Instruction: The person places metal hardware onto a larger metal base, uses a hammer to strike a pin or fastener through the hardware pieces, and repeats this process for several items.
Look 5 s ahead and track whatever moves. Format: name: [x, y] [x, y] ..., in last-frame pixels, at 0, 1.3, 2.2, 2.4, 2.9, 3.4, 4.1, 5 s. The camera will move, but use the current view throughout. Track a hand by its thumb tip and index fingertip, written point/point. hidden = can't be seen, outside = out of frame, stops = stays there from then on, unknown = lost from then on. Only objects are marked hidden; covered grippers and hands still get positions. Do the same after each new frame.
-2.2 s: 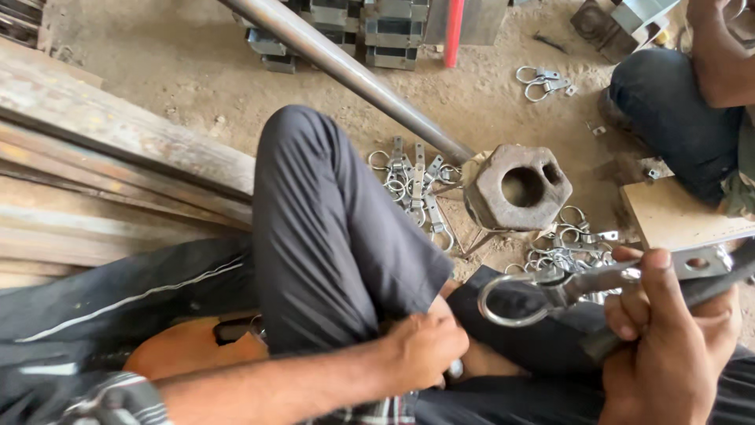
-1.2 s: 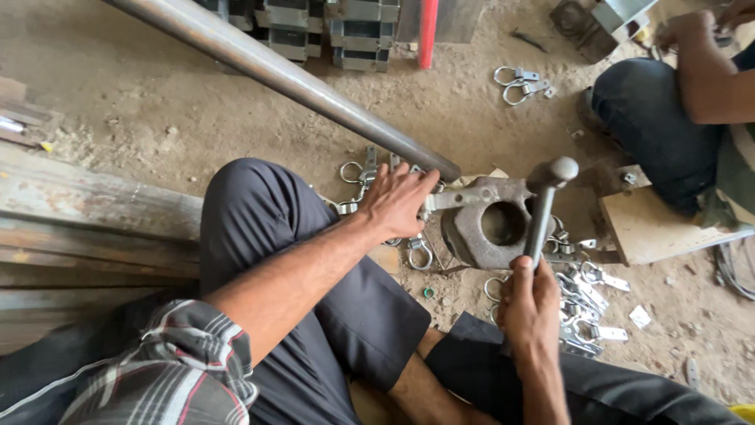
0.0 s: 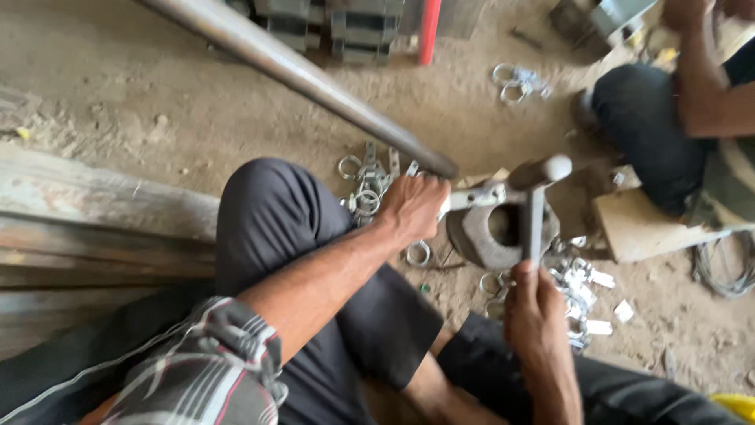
steel hammer: [533, 227] [551, 259] [550, 262] [551, 261] [551, 260] [550, 259] [550, 258] [586, 269]
left hand: [421, 210]/[427, 199] [434, 226]/[430, 205] [421, 222]/[435, 197] [424, 222]/[435, 199] [421, 222]/[431, 200] [422, 221]/[434, 198] stops
right hand: [523, 270]/[502, 291] [553, 282]/[526, 303] [554, 285]/[530, 308] [552, 284]/[530, 308] [553, 283]/[530, 307] [553, 283]/[528, 305] [554, 283]/[525, 303] [599, 283]/[564, 297]

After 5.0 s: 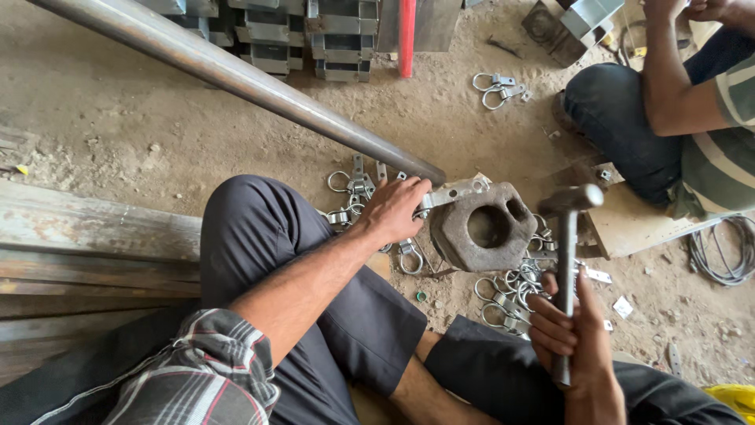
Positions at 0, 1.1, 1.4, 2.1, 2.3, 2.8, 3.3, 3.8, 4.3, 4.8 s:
steel hammer: [566, 257] [514, 248] [503, 248] [544, 208] [491, 229] [488, 236] stops
metal strap with ring: [442, 196] [448, 201] [439, 205] [445, 207] [445, 212] [442, 213] [437, 210] [435, 208] [436, 198] [431, 197]
left hand: [415, 218]/[422, 195] [437, 215]/[430, 194] [430, 191]/[427, 191] [435, 211]/[423, 201] [436, 214]/[421, 205] [440, 213]/[414, 204] [445, 225]/[420, 193] [389, 232]/[408, 187] [401, 216]/[386, 184] [395, 183]/[393, 171]
right hand: [579, 271]/[548, 286] [508, 274]/[491, 266] [512, 279]/[497, 262] [513, 274]/[540, 228] [485, 278]/[500, 233] [489, 279]/[507, 231] [482, 282]/[502, 244] stops

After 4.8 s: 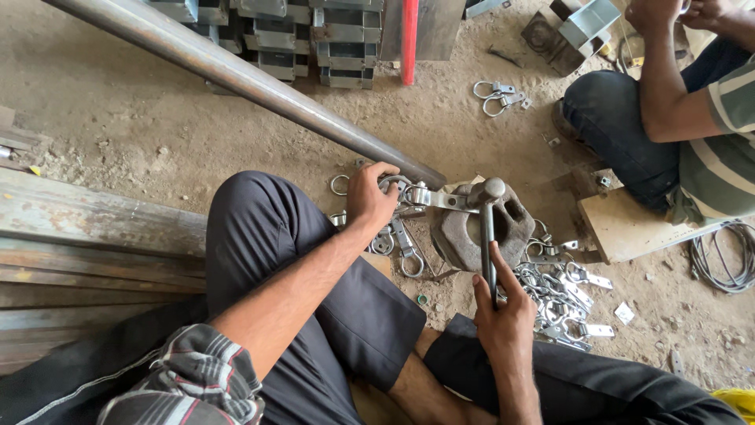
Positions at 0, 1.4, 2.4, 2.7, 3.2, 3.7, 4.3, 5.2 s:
left hand: [396, 185]/[394, 173] [429, 216]/[410, 192] [427, 214]/[413, 207] [428, 215]/[408, 207] [428, 214]/[410, 213] [403, 171]/[389, 205] [374, 165]/[378, 197] [428, 212]/[407, 203]

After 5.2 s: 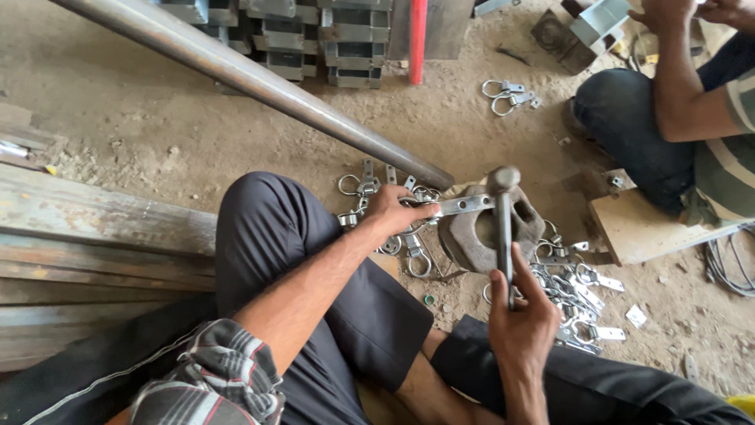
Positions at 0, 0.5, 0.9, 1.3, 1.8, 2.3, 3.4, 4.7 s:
steel hammer: [504, 229] [491, 234] [519, 218] [497, 230] [510, 227] [491, 239] [521, 237] [516, 237]
left hand: [436, 212]/[416, 202] [436, 211]/[414, 197] [437, 210]/[420, 200] [440, 210]/[420, 194] [441, 214]/[425, 198] [441, 211]/[425, 196] [435, 228]/[433, 185] [449, 225]/[451, 197]
right hand: [496, 273]/[516, 246] [483, 279]/[500, 253] [509, 273]/[533, 244] [488, 277]/[504, 249] [500, 282]/[519, 255] [487, 287]/[506, 260] [507, 280]/[530, 256] [501, 280]/[523, 256]

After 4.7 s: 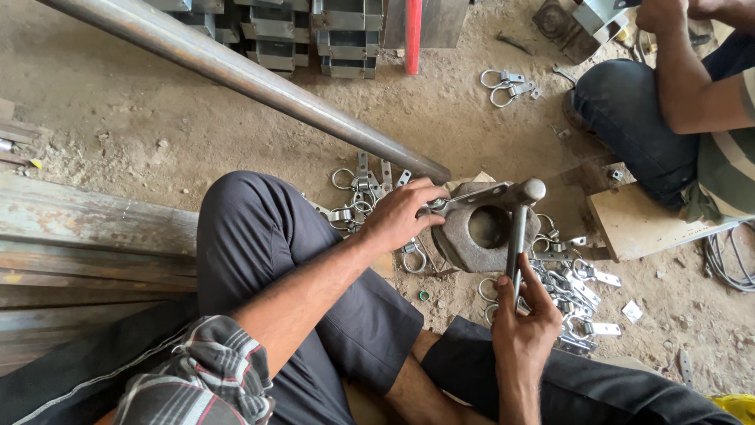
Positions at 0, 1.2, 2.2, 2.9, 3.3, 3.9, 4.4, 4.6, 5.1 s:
steel hammer: [517, 236] [501, 209] [508, 222] [512, 224] [505, 231] [503, 233] [495, 226] [491, 226] [559, 230]
left hand: [447, 222]/[450, 193] [445, 205]/[433, 190] [445, 203]/[430, 193] [447, 208]/[431, 194] [449, 207]/[433, 192] [447, 206]/[427, 191] [455, 203]/[437, 189] [453, 201]/[439, 188] [434, 182]/[434, 190]
right hand: [500, 280]/[523, 256] [501, 252]/[517, 222] [493, 276]/[511, 244] [501, 273]/[526, 234] [484, 283]/[507, 248] [485, 279]/[511, 248] [479, 276]/[501, 244] [476, 276]/[499, 242] [513, 282]/[536, 256]

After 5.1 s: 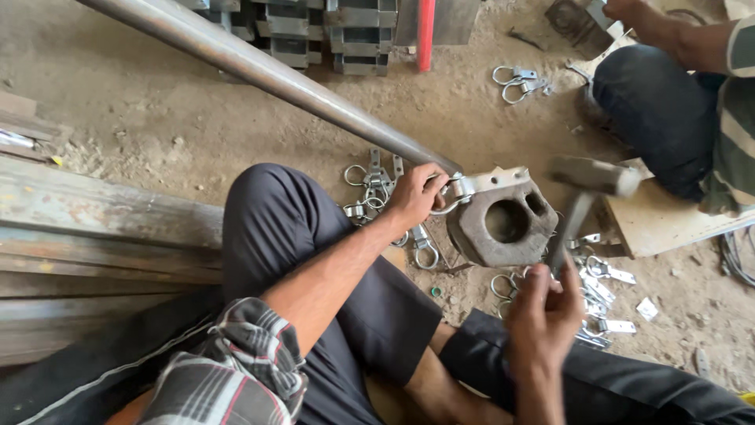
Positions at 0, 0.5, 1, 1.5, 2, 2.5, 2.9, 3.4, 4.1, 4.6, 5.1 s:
steel hammer: [572, 222] [596, 259] [573, 251] [573, 247] [602, 217] [496, 227] [500, 233] stops
metal strap with ring: [474, 184] [473, 174] [485, 200] [474, 196] [476, 192] [460, 191] stops
left hand: [445, 179]/[445, 187] [440, 174]/[441, 181] [456, 193]/[454, 197] [451, 186]/[446, 185] [461, 198]/[433, 192] [454, 191]/[434, 184] [437, 177]/[430, 187] [428, 183]/[425, 176] [427, 176]/[427, 180] [438, 181]/[431, 174] [436, 181]/[428, 190]
right hand: [528, 274]/[549, 248] [545, 267]/[567, 253] [535, 276]/[552, 253] [538, 274]/[554, 247] [581, 261]/[615, 229] [490, 270]/[515, 223] [488, 273]/[516, 229] stops

